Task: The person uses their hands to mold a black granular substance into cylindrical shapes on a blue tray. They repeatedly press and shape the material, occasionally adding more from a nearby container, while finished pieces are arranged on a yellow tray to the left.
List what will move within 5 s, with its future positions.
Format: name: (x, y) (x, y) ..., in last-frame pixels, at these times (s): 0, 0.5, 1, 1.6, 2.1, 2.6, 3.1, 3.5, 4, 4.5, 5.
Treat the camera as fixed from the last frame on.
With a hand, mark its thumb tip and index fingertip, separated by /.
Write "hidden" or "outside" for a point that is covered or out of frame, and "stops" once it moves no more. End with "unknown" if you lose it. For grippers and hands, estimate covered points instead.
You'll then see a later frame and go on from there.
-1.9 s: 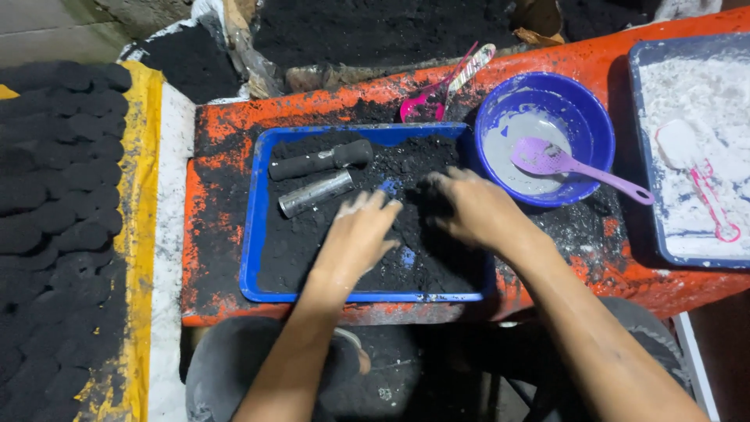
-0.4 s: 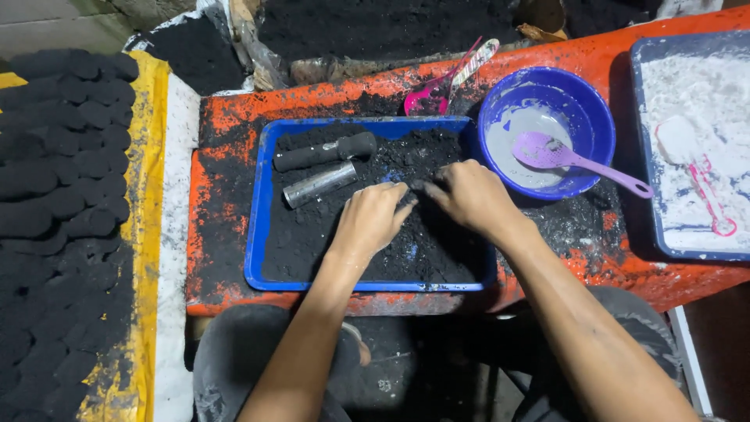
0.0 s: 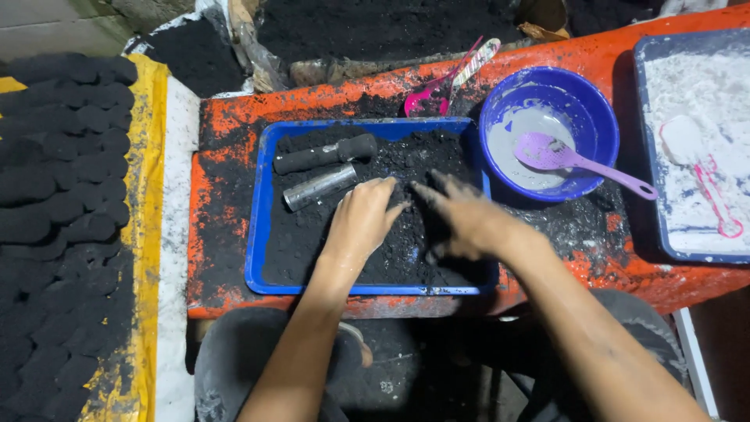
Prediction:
black granular mixture: (410, 213) (415, 211) (424, 214) (432, 214) (422, 206) (426, 208) (425, 211) (411, 215) (419, 209) (417, 202) (409, 206)
left hand: (398, 210)/(395, 186) (390, 257)/(387, 203) (393, 216)/(395, 197) (424, 233)/(428, 202) (404, 203)/(400, 178) (412, 210)/(410, 196) (413, 208)/(410, 200) (405, 200)/(385, 194) (424, 273)/(402, 187) (405, 212)/(409, 186) (397, 202)/(392, 180)
right hand: (440, 253)/(421, 189) (438, 202)/(426, 177) (474, 213)/(462, 194) (472, 220)/(469, 211) (444, 199)/(446, 196) (450, 186)/(457, 189) (437, 199)/(440, 171) (431, 214)/(418, 199) (428, 186)/(429, 172) (433, 192)/(440, 178) (424, 232)/(414, 151)

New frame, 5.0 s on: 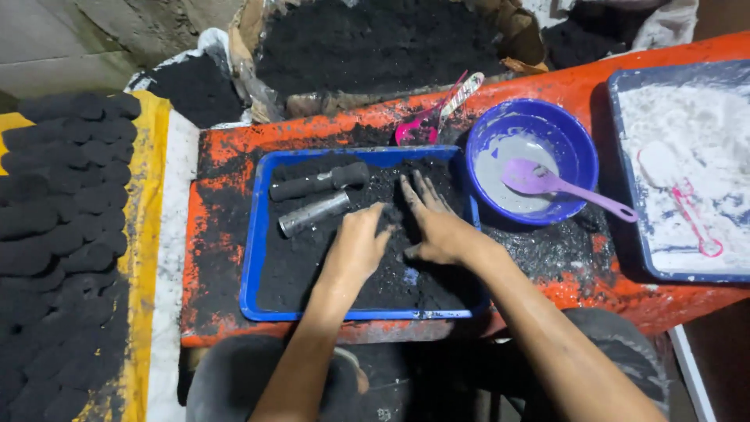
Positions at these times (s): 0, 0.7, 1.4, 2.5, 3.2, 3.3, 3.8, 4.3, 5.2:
black granular mixture: (401, 232) (410, 230) (413, 223) (435, 237) (434, 237) (432, 237) (426, 238) (402, 242) (427, 233)
left hand: (389, 228)/(384, 207) (417, 255)/(394, 192) (412, 229)/(406, 220) (449, 265)/(441, 222) (415, 239)/(412, 233) (412, 242)/(405, 206) (410, 234)/(400, 224) (388, 246)/(379, 227) (415, 244)/(416, 210)
right hand: (416, 258)/(404, 179) (417, 216)/(415, 194) (417, 201)/(410, 178) (443, 236)/(435, 221) (454, 233)/(450, 215) (456, 236)/(451, 216) (448, 248)/(440, 217) (422, 247)/(413, 234) (444, 231)/(451, 219)

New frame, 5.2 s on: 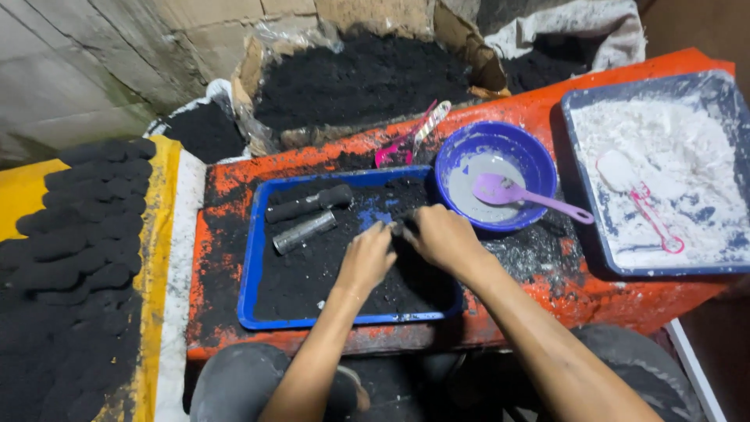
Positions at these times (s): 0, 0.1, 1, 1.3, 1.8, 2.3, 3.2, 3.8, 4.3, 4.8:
black granular mixture: (401, 244) (398, 244) (390, 256) (406, 234) (403, 243) (386, 249) (402, 239) (387, 256) (388, 244) (389, 240)
left hand: (394, 255)/(394, 225) (391, 255)/(389, 227) (398, 309)/(378, 233) (414, 271)/(411, 223) (388, 254)/(381, 219) (390, 236)/(374, 216) (415, 270)/(414, 219) (378, 254)/(375, 241) (366, 245)/(365, 228) (377, 238)/(372, 231)
right hand: (410, 239)/(417, 229) (407, 236)/(411, 226) (412, 259)/(416, 252) (419, 236)/(418, 218) (418, 242)/(417, 216) (397, 262)/(385, 237) (404, 235)/(409, 212) (397, 286)/(388, 223) (402, 236)/(405, 233) (402, 235)/(398, 217)

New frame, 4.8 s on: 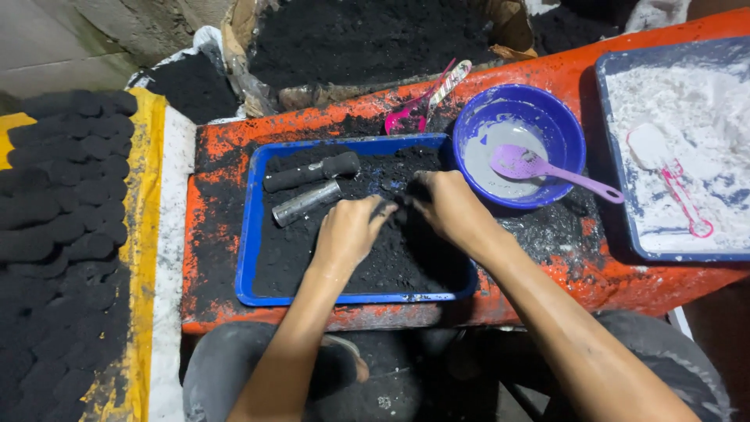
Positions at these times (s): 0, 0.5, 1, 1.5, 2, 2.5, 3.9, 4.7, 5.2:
black granular mixture: (401, 213) (414, 205) (417, 208) (419, 208) (414, 209) (420, 214) (422, 211) (425, 210) (420, 215)
left hand: (389, 211)/(382, 203) (429, 237)/(420, 198) (404, 199)/(400, 195) (411, 210)/(404, 174) (399, 208)/(398, 181) (411, 197)/(397, 204) (413, 206)/(403, 186) (413, 204)/(406, 197) (407, 212)/(411, 198)
right hand: (417, 209)/(412, 188) (418, 198)/(420, 172) (428, 190)/(433, 169) (436, 188)/(441, 169) (433, 191)/(438, 173) (436, 197)/(441, 178) (435, 191)/(448, 175) (436, 194)/(446, 178) (434, 196)/(445, 182)

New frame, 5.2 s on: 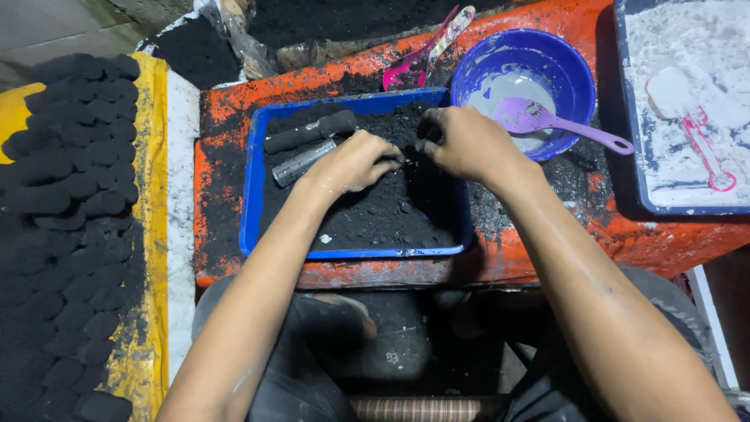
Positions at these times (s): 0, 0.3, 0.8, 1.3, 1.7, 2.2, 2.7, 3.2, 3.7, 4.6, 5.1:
black granular mixture: (410, 169) (411, 170) (401, 173) (383, 181) (397, 178) (394, 172) (393, 172) (386, 177) (394, 163) stops
left hand: (399, 166)/(404, 153) (394, 166)/(389, 155) (386, 203)/(382, 161) (376, 172)/(373, 159) (374, 198)/(378, 168) (372, 173)/(369, 155) (371, 169)/(364, 150) (370, 161)/(361, 159) (397, 197)/(368, 140) (377, 156)/(374, 139) (380, 160)/(379, 143)
right hand: (421, 146)/(434, 133) (434, 166)/(434, 146) (421, 169)/(426, 157) (399, 194)/(391, 155) (407, 164)/(405, 150) (410, 155)/(411, 139) (419, 175)/(411, 138) (407, 176)/(394, 154) (397, 158)/(399, 132) (408, 139)/(413, 137) (413, 144)/(418, 124)

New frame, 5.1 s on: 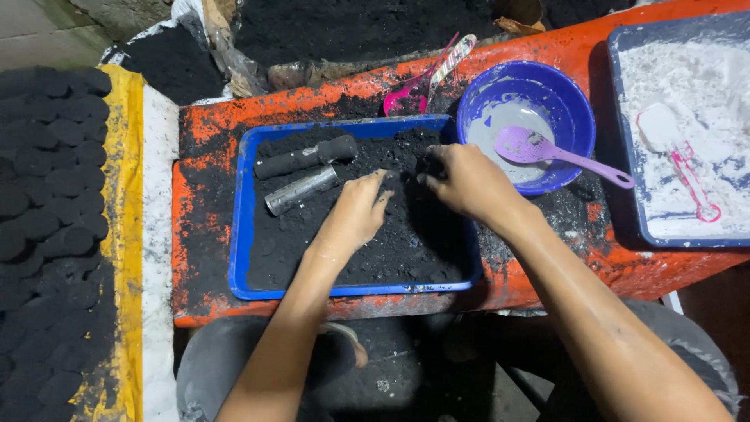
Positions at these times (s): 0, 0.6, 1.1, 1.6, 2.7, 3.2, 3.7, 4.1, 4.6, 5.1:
black granular mixture: (407, 199) (396, 210) (399, 216) (412, 201) (399, 205) (402, 204) (414, 200) (411, 207) (404, 205) (391, 219)
left hand: (391, 194)/(388, 174) (391, 188)/(382, 189) (416, 277)/(374, 197) (399, 204)/(400, 179) (382, 201)/(376, 187) (381, 206)/(372, 176) (406, 222)/(407, 186) (393, 202)/(393, 183) (387, 195)/(373, 188) (397, 263)/(378, 214)
right hand: (429, 180)/(432, 158) (411, 254)/(397, 181) (406, 196)/(430, 200) (426, 188)/(429, 178) (416, 192)/(419, 180) (425, 191)/(428, 186) (427, 196)/(427, 181) (429, 199)/(437, 180) (431, 204)/(426, 191) (402, 230)/(398, 184)

